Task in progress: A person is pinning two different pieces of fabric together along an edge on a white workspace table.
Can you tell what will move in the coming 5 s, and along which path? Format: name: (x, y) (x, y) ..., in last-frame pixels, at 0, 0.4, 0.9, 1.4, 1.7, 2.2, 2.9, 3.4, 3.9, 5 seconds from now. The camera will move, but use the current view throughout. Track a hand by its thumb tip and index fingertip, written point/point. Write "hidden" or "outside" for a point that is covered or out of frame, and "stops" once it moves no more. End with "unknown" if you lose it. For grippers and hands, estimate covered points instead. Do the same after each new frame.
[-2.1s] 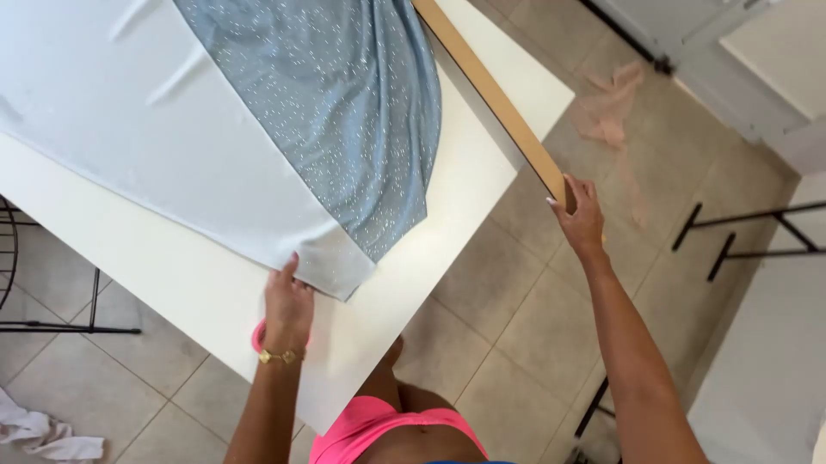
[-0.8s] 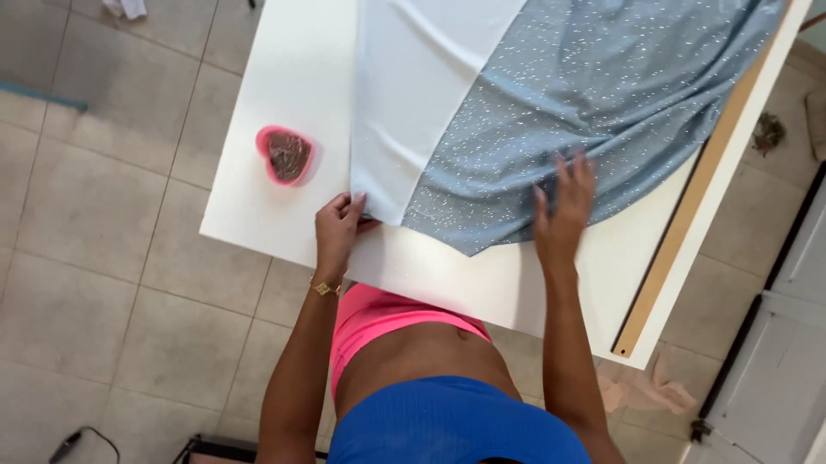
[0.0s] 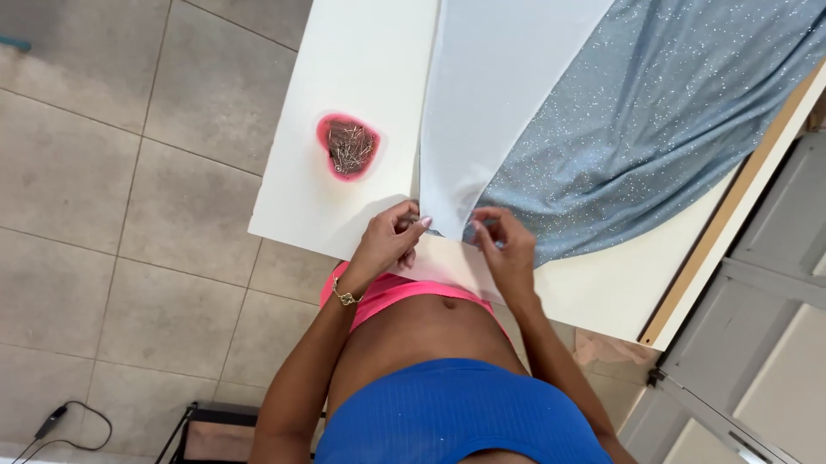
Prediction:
plain pale blue fabric: (493, 97) (487, 111) (479, 125) (478, 133) (476, 132) (479, 130) (482, 132) (481, 118) (492, 98) (495, 103)
left hand: (426, 224)/(427, 225) (403, 243)/(403, 255) (363, 261)/(354, 266) (427, 209)/(414, 215) (422, 208)/(411, 219) (424, 215)/(410, 226) (436, 218)/(423, 213) (427, 215)/(419, 211) (426, 219)/(420, 221) (424, 222)/(421, 209)
right hand: (472, 226)/(473, 214) (479, 227)/(484, 211) (468, 251)/(476, 249) (466, 240)/(474, 237) (456, 232)/(463, 235) (464, 237)/(468, 240) (450, 237)/(451, 231) (443, 192)/(447, 190) (364, 138)/(351, 140) (360, 146)/(360, 138)

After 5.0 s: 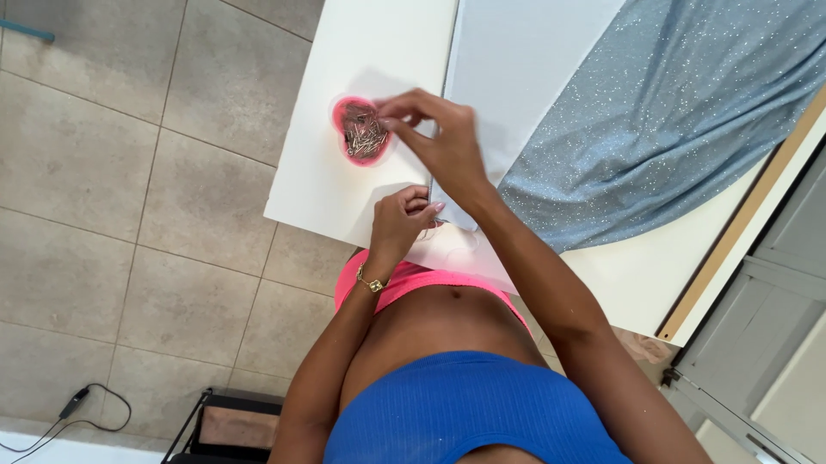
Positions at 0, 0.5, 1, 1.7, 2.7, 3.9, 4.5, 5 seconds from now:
plain pale blue fabric: (514, 85) (506, 93) (509, 100) (495, 114) (497, 115) (493, 114) (497, 114) (503, 108)
left hand: (438, 208)/(436, 195) (437, 210)/(432, 195) (441, 185)/(427, 186) (440, 196)/(429, 209) (445, 184)/(432, 174) (445, 217)/(428, 224) (404, 226)/(395, 214) (430, 222)/(425, 221)
right hand: (376, 126)/(377, 117) (494, 245)/(485, 243) (487, 222)/(488, 214) (478, 233)/(477, 230) (491, 228)/(494, 216) (476, 223)/(484, 227) (453, 225)/(452, 218) (446, 231)/(446, 221)

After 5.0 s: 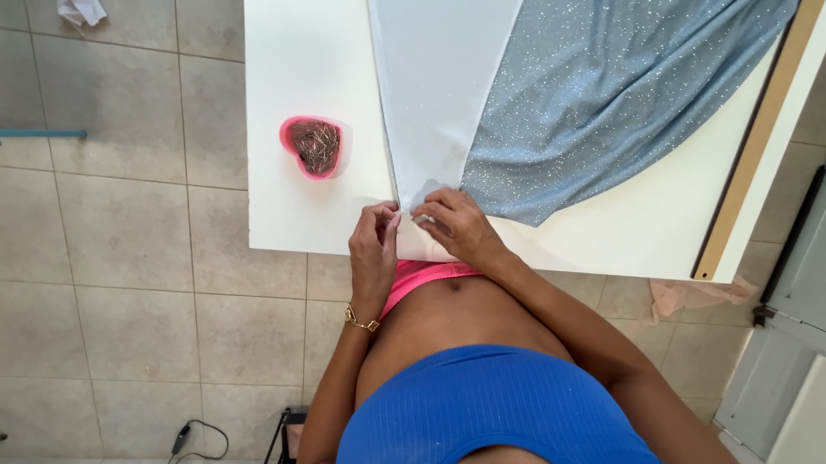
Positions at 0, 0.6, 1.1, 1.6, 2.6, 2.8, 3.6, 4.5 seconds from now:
left hand: (398, 218)/(393, 218) (404, 205)/(388, 196) (393, 224)/(404, 228) (387, 200)/(391, 194) (407, 198)/(404, 197) (407, 201)/(403, 198) (405, 205)/(404, 203) (406, 205)/(406, 204)
right hand: (418, 222)/(415, 212) (420, 226)/(425, 218) (423, 222)/(417, 209) (400, 260)/(398, 251) (479, 214)/(483, 218) (431, 193)/(431, 184) (426, 200)/(424, 196) (421, 200)/(424, 200)

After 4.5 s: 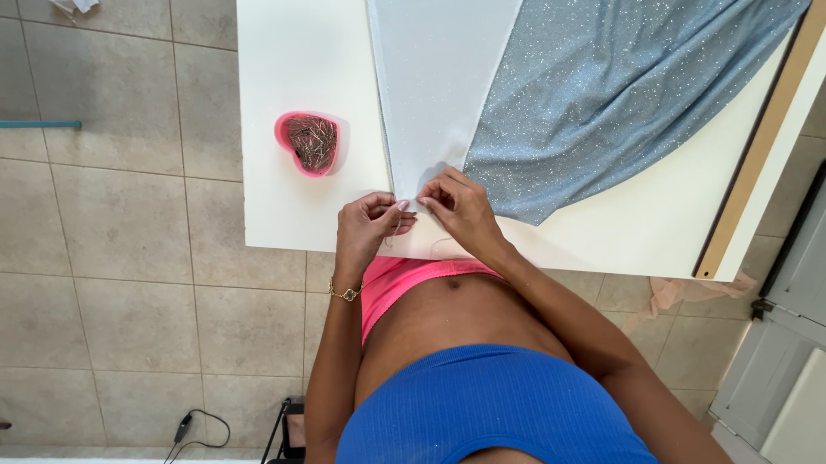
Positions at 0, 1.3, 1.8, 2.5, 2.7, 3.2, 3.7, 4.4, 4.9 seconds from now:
plain pale blue fabric: (438, 88) (437, 76) (446, 47) (455, 34) (454, 39) (443, 49) (438, 55) (435, 63) (436, 65)
left hand: (406, 204)/(405, 203) (400, 160)/(393, 164) (391, 149)/(391, 144) (391, 152)/(390, 149) (395, 154)/(393, 151) (400, 147)/(400, 149) (401, 157)/(398, 154) (399, 159)/(398, 153) (398, 163)/(400, 154)
right hand: (421, 200)/(423, 199) (421, 197)/(423, 197) (329, 150)/(330, 142) (319, 144)/(317, 141) (316, 143)/(308, 132) (416, 128)/(414, 104) (416, 147)/(416, 144) (414, 154)/(415, 154) (413, 154)/(416, 153)

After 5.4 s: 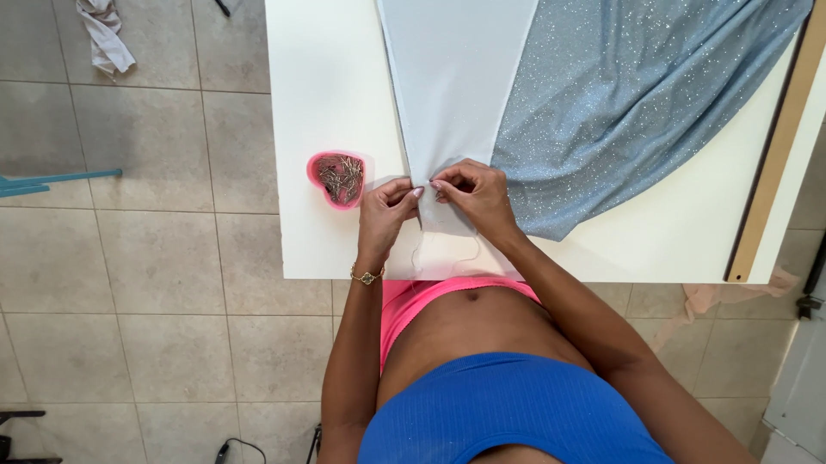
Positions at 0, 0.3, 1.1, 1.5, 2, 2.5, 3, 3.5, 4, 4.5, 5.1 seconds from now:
plain pale blue fabric: (452, 98) (452, 97) (449, 92) (461, 79) (466, 63) (474, 35) (454, 42) (449, 35) (448, 41) stops
left hand: (421, 191)/(421, 181) (421, 192)/(421, 183) (423, 188)/(418, 177) (403, 188)/(397, 176) (366, 210)/(363, 204) (397, 203)/(393, 202) (429, 136)/(413, 136) (406, 107)/(404, 106) (389, 94)/(402, 102) (396, 105)/(400, 97) (394, 109)/(397, 97)
right hand: (436, 185)/(436, 181) (437, 185)/(435, 181) (436, 179)/(436, 167) (341, 170)/(341, 166) (342, 188)/(339, 177) (343, 175)/(339, 172) (441, 140)/(441, 127) (440, 124)/(442, 116) (504, 100)/(512, 103) (495, 110)/(505, 111) (495, 109)/(504, 110)

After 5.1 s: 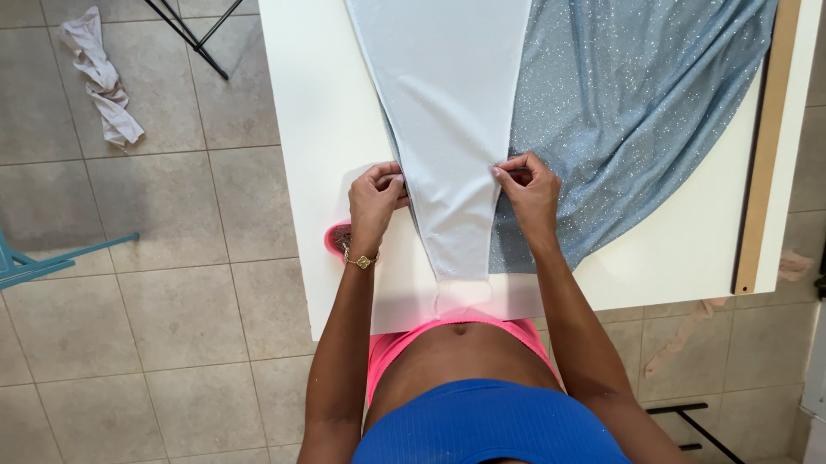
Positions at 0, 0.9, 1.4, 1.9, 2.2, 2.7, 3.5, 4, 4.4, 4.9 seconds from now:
plain pale blue fabric: (447, 116) (447, 112) (443, 116) (443, 117) (444, 119) (443, 119) (446, 125) (444, 134) (441, 128) (440, 108)
left hand: (400, 180)/(401, 167) (418, 186)/(410, 175) (415, 192)/(411, 179) (415, 193)/(412, 179) (413, 193)/(410, 178) (413, 193)/(414, 188) (410, 181)/(409, 175) (397, 152)/(402, 160) (404, 144)/(401, 143) (402, 147)/(397, 148)
right hand: (493, 169)/(501, 168) (428, 180)/(423, 179) (432, 183)/(428, 183) (427, 182)/(424, 185) (426, 184)/(425, 186) (426, 187)/(425, 186) (429, 239)/(427, 236) (351, 248)/(356, 246) (353, 260)/(355, 254) (406, 193)/(413, 183)

